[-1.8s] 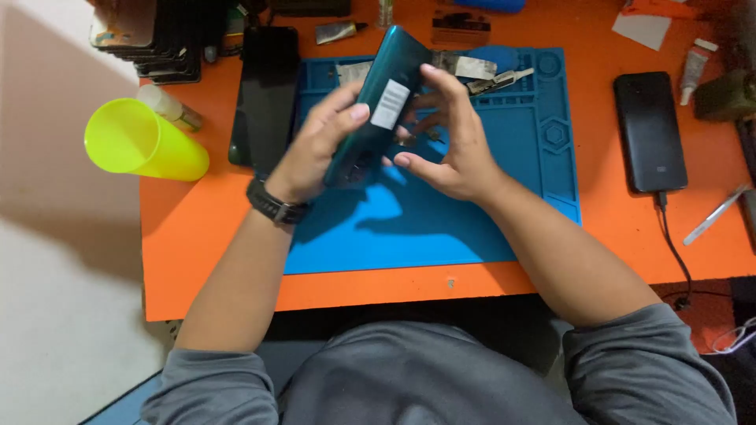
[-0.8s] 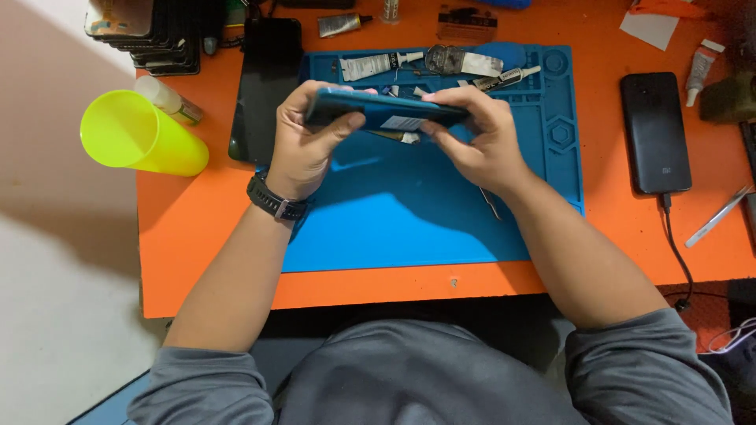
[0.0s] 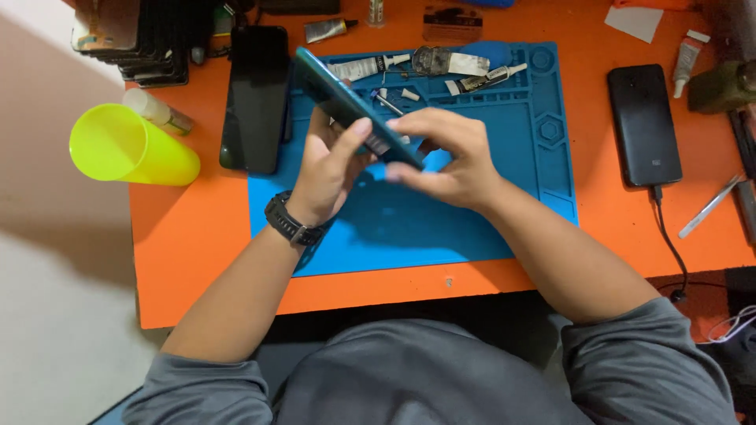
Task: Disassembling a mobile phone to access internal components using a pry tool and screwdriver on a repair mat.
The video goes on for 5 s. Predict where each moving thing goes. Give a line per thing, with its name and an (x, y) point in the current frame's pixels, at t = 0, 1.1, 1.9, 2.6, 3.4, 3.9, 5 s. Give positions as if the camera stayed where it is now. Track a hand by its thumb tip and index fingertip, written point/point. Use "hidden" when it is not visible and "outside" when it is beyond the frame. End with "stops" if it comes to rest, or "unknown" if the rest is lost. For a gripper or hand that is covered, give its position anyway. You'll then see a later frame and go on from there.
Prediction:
teal smartphone: (358, 109) (338, 117) (370, 141) (377, 148) (380, 149) (380, 149) (372, 154)
thin SIM ejector pin: hidden hidden (431, 98) (403, 128) (404, 133) (407, 131) hidden
left hand: (367, 119)/(350, 92) (342, 120)/(331, 74) (386, 147)/(366, 94) (397, 156)/(374, 99) (399, 162)/(369, 98) (399, 160)/(371, 102) (381, 153)/(395, 170)
right hand: (382, 172)/(386, 126) (430, 121)/(431, 114) (432, 97)/(426, 90) (403, 136)/(413, 132) (403, 132)/(405, 140) (410, 132)/(416, 135) (420, 145)/(421, 66)

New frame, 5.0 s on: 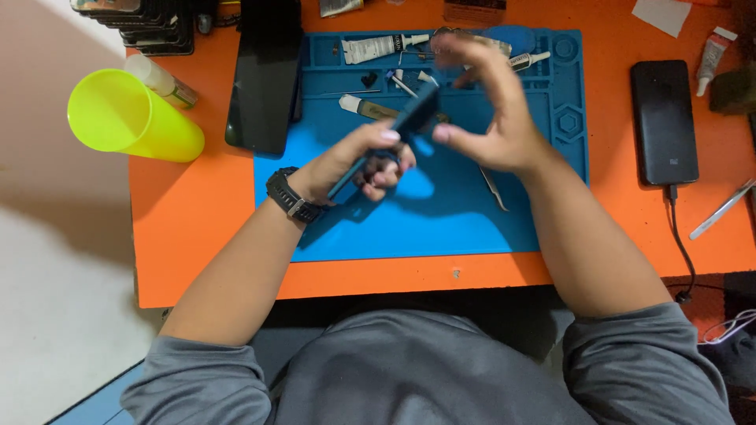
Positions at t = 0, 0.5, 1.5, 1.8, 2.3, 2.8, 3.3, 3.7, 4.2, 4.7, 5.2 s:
teal smartphone: (387, 137) (393, 62) (374, 96) (361, 93) (357, 91) (355, 89) (343, 87) (341, 87) (335, 87) (323, 82) (325, 84)
SIM card tray: hidden hidden hidden (406, 132) (411, 134) (431, 114) (478, 107) (480, 109) stops
flat metal pry tool: (371, 110) (371, 110) (371, 110) (371, 110) (371, 110) (371, 110) (371, 110) (371, 110) (411, 128) (420, 117) (432, 123)
left hand: (397, 136)/(409, 155) (369, 105)/(379, 64) (376, 96)/(375, 84) (363, 86)/(360, 66) (356, 83)/(357, 63) (353, 83)/(352, 61) (336, 77)/(341, 59) (334, 79)/(339, 56) (328, 88)/(331, 58) (351, 87)/(325, 55) (353, 90)/(318, 54)
right hand: (437, 131)/(445, 45) (453, 85)/(460, 83) (410, 143)/(414, 149) (406, 143)/(407, 135) (410, 141)/(397, 127) (436, 111)/(441, 109) (474, 103)/(475, 103) (418, 134)/(420, 98) (425, 133)/(419, 120) (431, 107)/(412, 105) (436, 115)/(432, 115)

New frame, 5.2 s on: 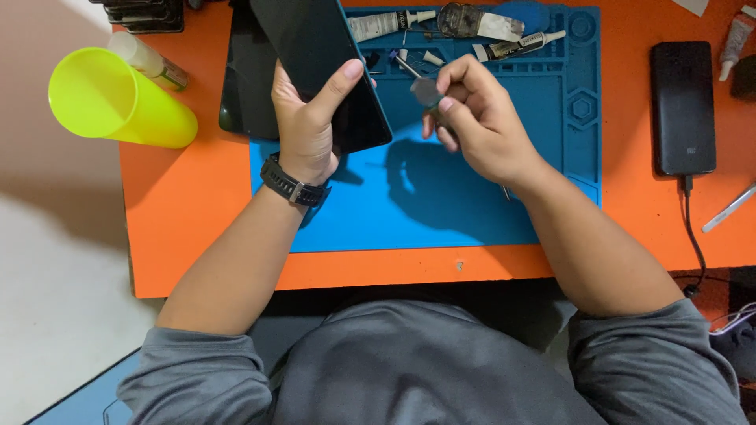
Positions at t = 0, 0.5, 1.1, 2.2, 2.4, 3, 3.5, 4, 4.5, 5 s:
teal smartphone: (324, 64) (334, 72) (333, 73) (382, 98) (392, 104) (408, 114) (399, 110) (379, 123) (396, 147) (369, 134)
flat metal pry tool: (438, 109) (431, 121) (428, 123) (450, 109) (458, 99) (484, 76) (485, 76) (463, 88) (457, 92) (452, 97)
left hand: (354, 71)/(315, 31) (361, 68)/(327, 26) (344, 61)/(304, 37) (402, 101)/(380, 71) (415, 108)/(394, 90) (432, 124)/(410, 92) (422, 123)/(409, 81) (389, 105)/(380, 68) (438, 155)/(410, 103) (415, 126)/(376, 74)
right hand: (442, 98)/(438, 98) (408, 127)/(397, 120) (408, 122)/(398, 129) (430, 97)/(422, 88) (441, 89)/(433, 89) (468, 69)/(450, 63) (464, 70)/(447, 71) (440, 83)/(431, 86) (434, 91)/(431, 109) (438, 92)/(415, 98)

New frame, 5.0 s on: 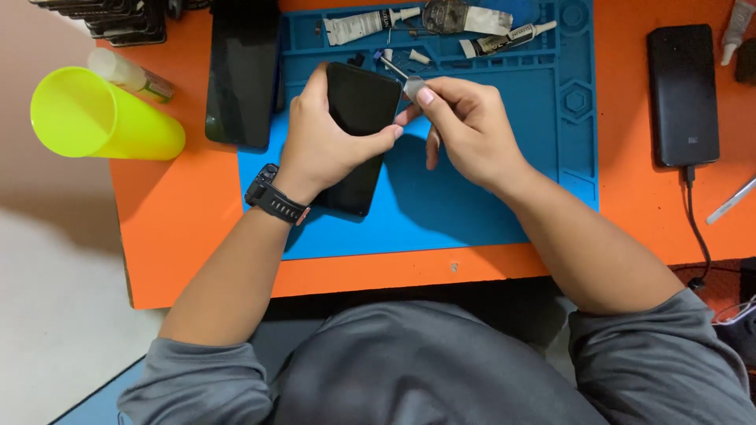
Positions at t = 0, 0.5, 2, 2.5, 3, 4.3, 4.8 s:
flat metal pry tool: (433, 100) (432, 102) (431, 103) (433, 113) (434, 109) (435, 109) (431, 117)
left hand: (401, 129)/(359, 78) (399, 135)/(359, 83) (396, 138)/(363, 90) (394, 146)/(356, 91) (391, 153)/(345, 92) (386, 163)/(385, 93) (384, 178)/(385, 107)
right hand: (422, 94)/(400, 101) (420, 95)/(400, 105) (417, 97)/(400, 105) (413, 105)/(402, 113) (410, 107)/(403, 133) (413, 106)/(408, 99) (416, 117)/(409, 116)

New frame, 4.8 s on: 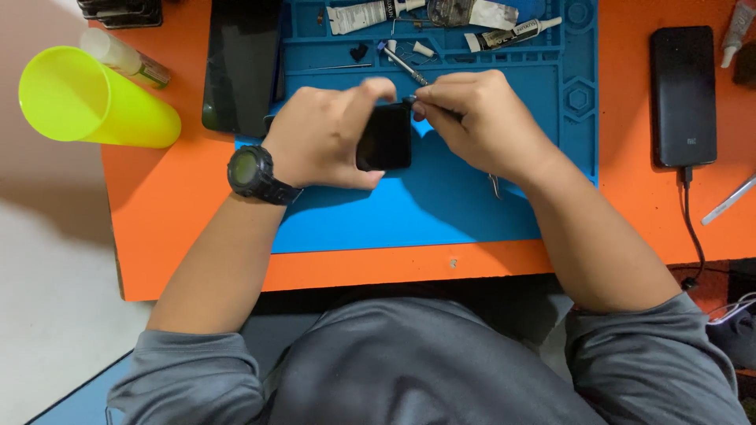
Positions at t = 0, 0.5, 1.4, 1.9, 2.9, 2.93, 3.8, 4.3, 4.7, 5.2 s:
teal smartphone: (345, 137) (351, 145) (365, 61) (321, 95) (335, 96) (335, 94) (327, 92) (355, 94) (356, 91) (338, 82)
flat metal pry tool: (435, 110) (436, 119) (470, 69) (419, 143) (412, 124) (413, 123) (410, 129) (427, 113) (426, 114) (435, 104)
left hand: (384, 172)/(388, 98) (385, 180)/(393, 98) (303, 35)/(302, 8) (313, 69)/(307, 31) (343, 62)/(285, 30) (340, 60)/(283, 29) (336, 64)/(290, 40) (405, 112)/(312, 37) (413, 110)/(304, 24) (386, 107)/(291, 22)
right hand: (419, 109)/(412, 108) (425, 124)/(413, 107) (439, 79)/(428, 65) (401, 142)/(391, 142) (394, 119)/(390, 115) (395, 119)/(390, 115) (393, 123)/(386, 114) (406, 105)/(400, 108) (405, 106)/(397, 109) (417, 99)/(410, 102)

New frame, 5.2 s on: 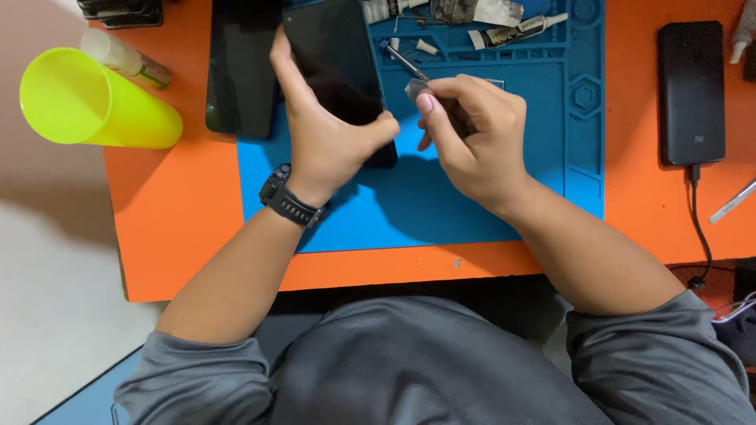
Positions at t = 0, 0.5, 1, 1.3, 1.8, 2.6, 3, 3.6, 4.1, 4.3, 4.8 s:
teal smartphone: (341, 83) (365, 97) (369, 101) (370, 102) (378, 105) (382, 101) (374, 113) (363, 96) (362, 96) (359, 99) (325, 104)
flat metal pry tool: (439, 104) (440, 104) (442, 100) (444, 97) (456, 93) (473, 74) (456, 87) (456, 98) (447, 113) (453, 109) (476, 90)
left hand: (389, 107)/(293, 22) (417, 127)/(331, 31) (423, 127)/(335, 40) (425, 130)/(339, 42) (414, 140)/(344, 47) (405, 142)/(353, 37) (393, 160)/(363, 46) (396, 124)/(348, 30) (393, 134)/(340, 26) (379, 138)/(352, 25) (328, 96)/(351, 83)
right hand: (422, 99)/(414, 102) (418, 98)/(414, 97) (420, 92)/(419, 95) (424, 87)/(419, 93) (432, 82)/(430, 90) (446, 67)/(445, 78) (432, 83)/(436, 106) (404, 124)/(438, 113) (401, 157)/(433, 123) (416, 145)/(445, 119) (430, 115)/(463, 107)

